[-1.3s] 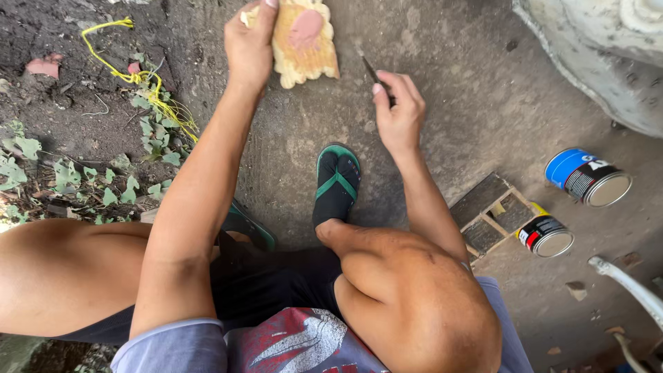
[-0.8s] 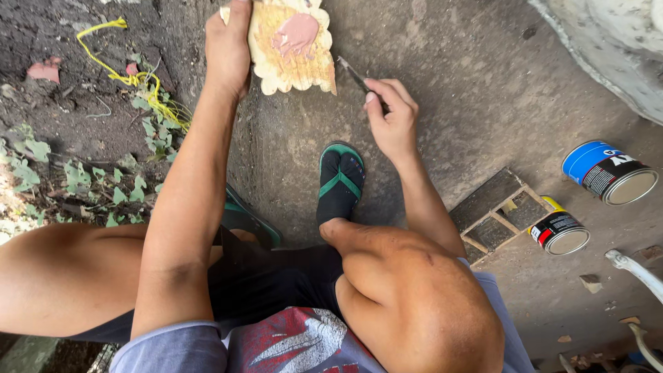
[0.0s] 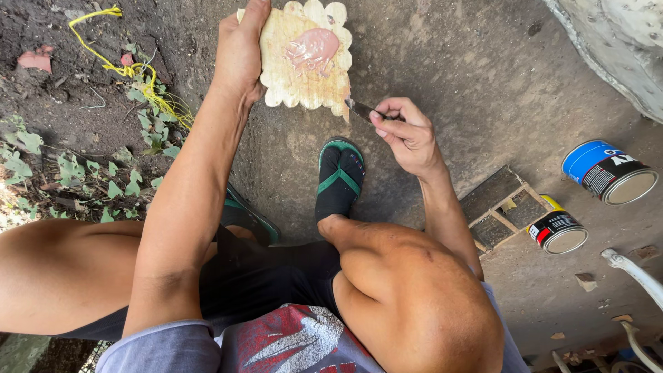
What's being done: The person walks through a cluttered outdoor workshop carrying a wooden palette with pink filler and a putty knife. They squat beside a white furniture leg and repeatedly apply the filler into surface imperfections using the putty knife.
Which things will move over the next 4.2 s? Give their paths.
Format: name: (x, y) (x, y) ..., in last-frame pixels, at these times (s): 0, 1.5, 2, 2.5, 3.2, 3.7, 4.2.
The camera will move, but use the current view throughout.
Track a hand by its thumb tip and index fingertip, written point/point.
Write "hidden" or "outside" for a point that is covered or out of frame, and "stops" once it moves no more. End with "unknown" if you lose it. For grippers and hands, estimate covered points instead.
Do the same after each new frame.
scalloped wooden palette with pink filler: (304, 56) (324, 59) (336, 59) (336, 47) (328, 41) (252, 83) (233, 88)
small black-handled putty knife: (367, 112) (384, 131) (387, 83) (434, 61) (499, 4) (542, 11) (557, 17)
left hand: outside/(284, 13) (285, 2)/(288, 2) (310, 7)/(317, 16) outside outside/(301, 18) (218, 12)/(226, 42) (202, 14)/(205, 35)
right hand: (376, 127)/(371, 116) (407, 131)/(402, 118) (404, 107)/(401, 86) (446, 87)/(448, 69) (491, 29)/(510, 1) (524, 12)/outside (544, 26)/outside

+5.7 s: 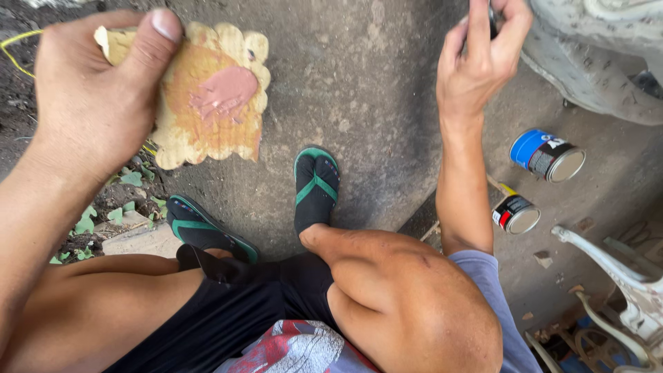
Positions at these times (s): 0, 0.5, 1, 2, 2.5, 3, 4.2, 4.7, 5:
small black-handled putty knife: (492, 17) (490, 10) (483, 15) (484, 20) (477, 13) (490, 17) (474, 20) (478, 9) (484, 13)
left hand: (175, 18)/(175, 45) (168, 14)/(169, 43) (161, 10)/(166, 37) (164, 14)/(167, 42) (170, 6)/(174, 40) (168, 12)/(171, 40) (175, 15)/(173, 41) (180, 17)/(177, 42) (181, 21)/(179, 47)
right hand: (471, 23)/outside (466, 19)/outside (471, 15)/outside (467, 13)/outside (460, 15)/outside (468, 21)/outside (454, 13)/outside (457, 15)/outside (463, 20)/outside

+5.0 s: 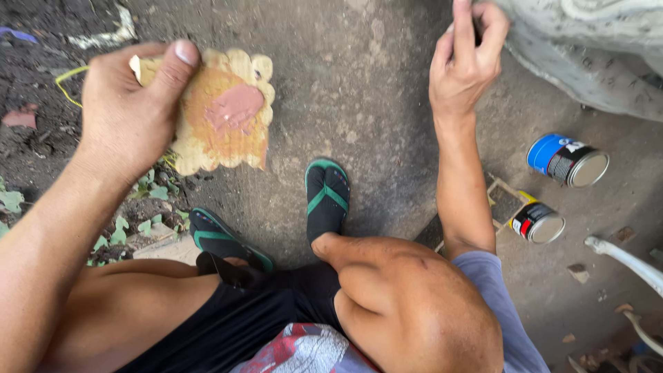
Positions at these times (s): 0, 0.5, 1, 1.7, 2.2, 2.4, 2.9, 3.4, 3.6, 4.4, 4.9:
scalloped wooden palette with pink filler: (221, 110) (216, 106) (218, 108) (216, 106) (206, 72) (203, 73) (211, 77) (196, 79) (193, 77) (194, 81) (193, 83)
small black-handled putty knife: (476, 22) (476, 19) (483, 17) (376, 66) (292, 105) (294, 92) (323, 112) (438, 2) outside (458, 27) (461, 22)
left hand: (192, 47)/(193, 70) (187, 44)/(190, 67) (190, 47)/(194, 70) (184, 41)/(187, 63) (130, 5)/(172, 43) (123, 3)/(167, 27) (126, 2)/(161, 52) (117, 10)/(149, 43) (111, 6)/(146, 41) (117, 15)/(148, 54) (120, 21)/(150, 52)
right hand: (457, 29)/outside (460, 26)/outside (464, 26)/outside (455, 21)/outside (328, 123)/(312, 105) (321, 111)/(304, 92) (345, 115)/(333, 103) (438, 27)/(444, 2) (437, 24)/outside (443, 24)/(449, 0) (444, 14)/outside

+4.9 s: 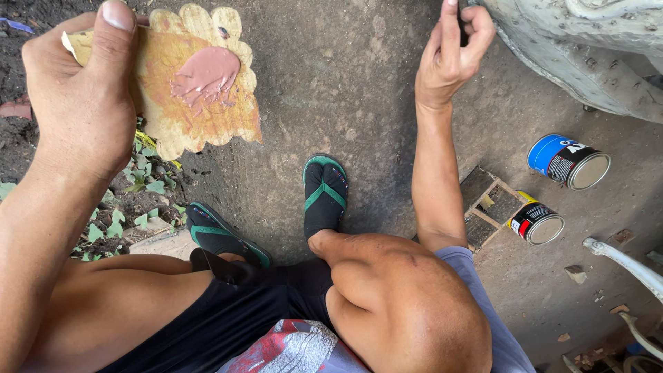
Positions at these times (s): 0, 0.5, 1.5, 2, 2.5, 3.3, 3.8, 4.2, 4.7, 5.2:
scalloped wooden palette with pink filler: (193, 81) (196, 81) (198, 78) (186, 84) (193, 84) (192, 86) (199, 108) (231, 134) (220, 140) (214, 140)
small black-handled putty knife: (462, 26) (469, 24) (469, 30) (476, 28) (472, 34) (453, 42) (495, 39) hidden hidden hidden
left hand: (120, 17)/(150, 49) (123, 15)/(151, 51) (128, 22)/(154, 43) (110, 31)/(136, 48) (117, 30)/(143, 49) (120, 38)/(145, 56) (196, 99)/(191, 75) (266, 309)/(240, 265) (260, 314)/(239, 271) (263, 298)/(236, 259)
right hand: (445, 18)/outside (451, 13)/outside (451, 28)/outside (453, 17)/(456, 1) (450, 26)/(452, 8) (434, 36)/(438, 18) (493, 44)/(465, 10) (494, 16)/(482, 20) outside outside

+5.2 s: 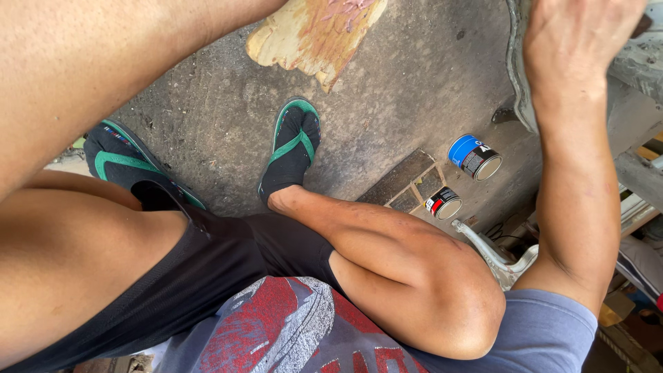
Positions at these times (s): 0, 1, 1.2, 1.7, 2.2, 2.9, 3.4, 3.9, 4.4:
scalloped wooden palette with pink filler: (316, 28) (321, 31) (320, 31) (330, 28) (325, 32) outside outside stops
left hand: (338, 244)/(298, 195) (324, 239)/(293, 208) (329, 247)/(301, 221) (316, 204)/(290, 184) (314, 173)/(293, 163) outside outside outside outside
right hand: (578, 4)/(564, 5) (574, 8)/(562, 13) (575, 1)/(562, 11) (579, 1)/(569, 10) (570, 7)/(563, 10) (497, 17)/outside (488, 9)/outside (486, 1)/outside (492, 10)/outside

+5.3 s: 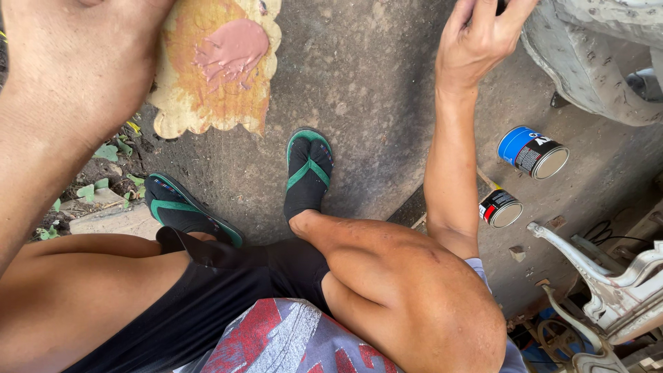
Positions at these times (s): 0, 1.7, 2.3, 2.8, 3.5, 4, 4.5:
scalloped wooden palette with pink filler: (215, 58) (215, 56) (217, 53) (212, 49) (213, 50) (212, 47) (210, 41)
left hand: (141, 20)/(151, 2) outside outside outside outside outside outside

